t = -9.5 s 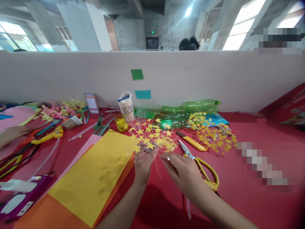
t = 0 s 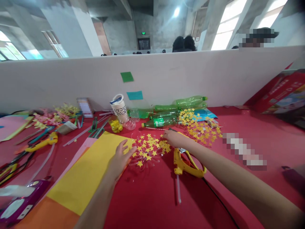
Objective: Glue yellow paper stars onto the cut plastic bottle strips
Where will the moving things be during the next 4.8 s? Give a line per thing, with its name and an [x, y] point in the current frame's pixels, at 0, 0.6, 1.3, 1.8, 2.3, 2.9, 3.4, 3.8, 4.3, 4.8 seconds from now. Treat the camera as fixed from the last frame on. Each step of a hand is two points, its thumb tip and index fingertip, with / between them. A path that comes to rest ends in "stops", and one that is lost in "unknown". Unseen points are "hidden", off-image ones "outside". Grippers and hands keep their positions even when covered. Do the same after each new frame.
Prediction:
clear cut plastic bottle with star-tipped strips: [148, 150] [147, 149] [137, 139] [135, 140] [146, 145] [147, 146] stops
yellow hot glue gun: [183, 165] [183, 165] [183, 165] [183, 165] [183, 165] [183, 165] [183, 165] [180, 163] [181, 149] [183, 151]
pile of yellow paper stars: [165, 146] [164, 147] [162, 148] [144, 176] [147, 175] stops
left hand: [134, 147]/[130, 141] [144, 163]/[141, 150] [136, 155]/[132, 148] [136, 154]/[131, 147] unknown
right hand: [163, 144]/[161, 140] [158, 137]/[157, 140] [159, 149]/[159, 144] [154, 173]/[146, 171] [159, 140]/[154, 143] [156, 139]/[156, 142] [173, 144]/[173, 140] [190, 174]/[183, 167] [185, 160]/[182, 151] [183, 163]/[183, 153]

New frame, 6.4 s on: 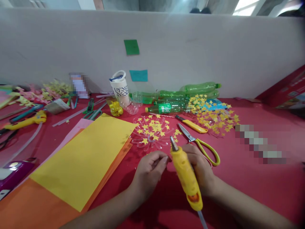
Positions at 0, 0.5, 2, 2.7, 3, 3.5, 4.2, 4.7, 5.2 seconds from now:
yellow hot glue gun: [186, 175] [188, 167] [184, 162] [182, 162] [183, 162] [183, 162] [190, 164] [173, 161] [176, 139]
single yellow paper star: [169, 159] [167, 156] [151, 142] [151, 143] [151, 142] [151, 142] [155, 148] [160, 154] [164, 144]
left hand: [167, 158]/[169, 163] [166, 157]/[169, 165] [149, 148]/[152, 150] [149, 147]/[152, 150] [149, 147]/[152, 150] [149, 147]/[152, 150] [152, 150]/[155, 153] [158, 153]/[155, 165] [146, 150]/[149, 144]
right hand: [178, 168]/[177, 162] [173, 165]/[174, 158] [177, 170]/[175, 172] [177, 170]/[178, 173] [176, 170]/[177, 173] [176, 170]/[176, 174] [178, 165]/[178, 168] [167, 160]/[168, 158] [169, 144]/[172, 150]

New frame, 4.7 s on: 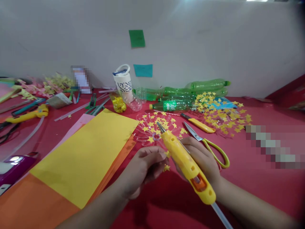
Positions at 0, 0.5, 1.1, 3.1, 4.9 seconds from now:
yellow hot glue gun: [186, 164] [192, 140] [174, 143] [184, 167] [199, 125]
single yellow paper star: [167, 154] [173, 144] hidden hidden hidden
left hand: [165, 153]/[162, 166] [152, 149]/[155, 143] [157, 146]/[158, 145] unknown
right hand: [176, 162]/[177, 159] [178, 144]/[181, 151] [167, 148]/[168, 150] [172, 162]/[168, 155] [189, 131]/[185, 124]

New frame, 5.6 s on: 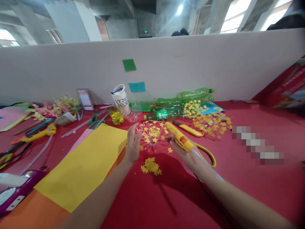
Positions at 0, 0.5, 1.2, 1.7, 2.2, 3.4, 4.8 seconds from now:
yellow hot glue gun: [179, 137] [189, 130] [195, 135] [194, 137] [190, 140] [187, 154] [177, 161]
single yellow paper star: hidden hidden hidden hidden [158, 162] [153, 150] [148, 146]
left hand: [139, 131]/[138, 124] [138, 133]/[136, 125] [159, 166]/[160, 168] [156, 167]/[158, 168] [158, 162]/[159, 166] [153, 153]/[153, 156] [147, 149]/[148, 151]
right hand: [172, 142]/[169, 139] [180, 136]/[179, 133] [185, 141]/[183, 135] [184, 143]/[184, 139] [181, 145]/[181, 144] [174, 160]/[175, 161] [167, 165]/[175, 171]

